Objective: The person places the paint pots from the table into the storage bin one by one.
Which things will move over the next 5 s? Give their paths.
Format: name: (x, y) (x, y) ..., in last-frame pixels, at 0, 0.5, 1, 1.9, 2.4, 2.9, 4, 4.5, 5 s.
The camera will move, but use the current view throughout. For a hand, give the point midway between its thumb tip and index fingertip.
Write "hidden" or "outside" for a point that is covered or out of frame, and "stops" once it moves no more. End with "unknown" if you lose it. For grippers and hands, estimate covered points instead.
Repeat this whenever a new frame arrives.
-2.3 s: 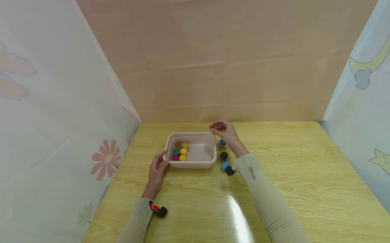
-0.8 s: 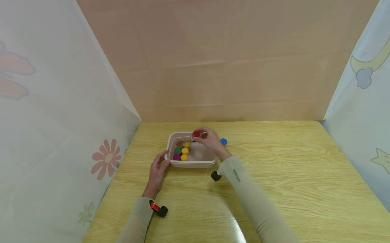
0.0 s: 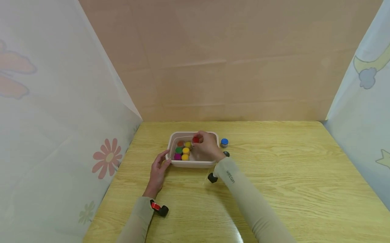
right hand: (196, 142) (196, 144) (195, 146) (196, 144) (210, 131) (228, 135) (225, 143) stops

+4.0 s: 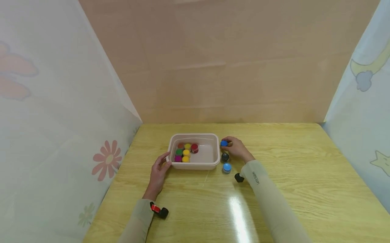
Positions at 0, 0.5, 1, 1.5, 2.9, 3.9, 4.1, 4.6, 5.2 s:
dark blue-lidded paint pot: (224, 144) (225, 145) (226, 143) (227, 137) (227, 134) (217, 138) (213, 140) (204, 144) (194, 147)
right hand: (225, 144) (226, 145) (227, 143) (229, 137) (229, 132) (218, 137) (214, 139) (204, 143) (194, 150)

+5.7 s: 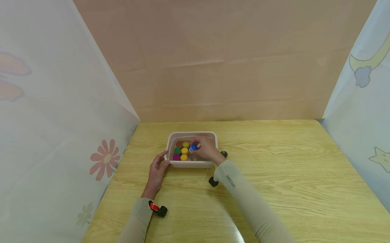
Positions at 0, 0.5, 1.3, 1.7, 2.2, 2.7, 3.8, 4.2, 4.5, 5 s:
black-lidded paint pot: (224, 155) (224, 155) (224, 155) (224, 155) (224, 155) (223, 155) (227, 141) stops
right hand: (193, 151) (193, 152) (195, 150) (209, 140) (224, 149) (225, 155) (232, 138) (236, 135) (235, 134) (231, 136)

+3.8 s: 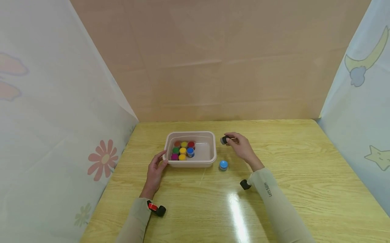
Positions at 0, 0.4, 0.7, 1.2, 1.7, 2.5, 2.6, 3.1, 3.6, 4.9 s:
black-lidded paint pot: (225, 140) (226, 137) (228, 136) (225, 138) (226, 137) (219, 140) (218, 140) (205, 145) (197, 149) (191, 155)
right hand: (229, 138) (234, 135) (233, 134) (229, 136) (228, 136) (223, 139) (221, 139) (208, 145) (198, 151) (192, 160)

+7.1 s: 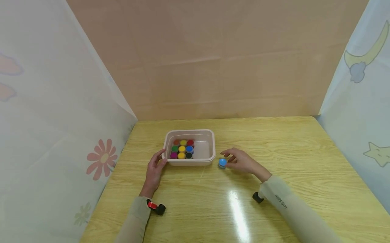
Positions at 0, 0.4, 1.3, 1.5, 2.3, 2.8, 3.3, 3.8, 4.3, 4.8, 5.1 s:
light blue-lidded paint pot: (222, 163) (222, 163) (223, 154) (224, 150) (227, 145) (223, 144) (218, 144) (213, 142) (204, 140) (199, 140) (197, 142)
right hand: (227, 161) (224, 165) (225, 155) (225, 152) (227, 146) (224, 146) (219, 143) (215, 142) (208, 141) (201, 141) (199, 143)

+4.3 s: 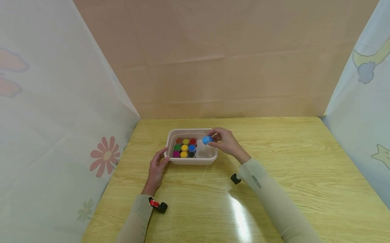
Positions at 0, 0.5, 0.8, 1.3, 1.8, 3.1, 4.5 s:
right hand: (211, 140) (203, 140) (202, 143) (203, 143) (204, 143) (214, 143) (219, 147)

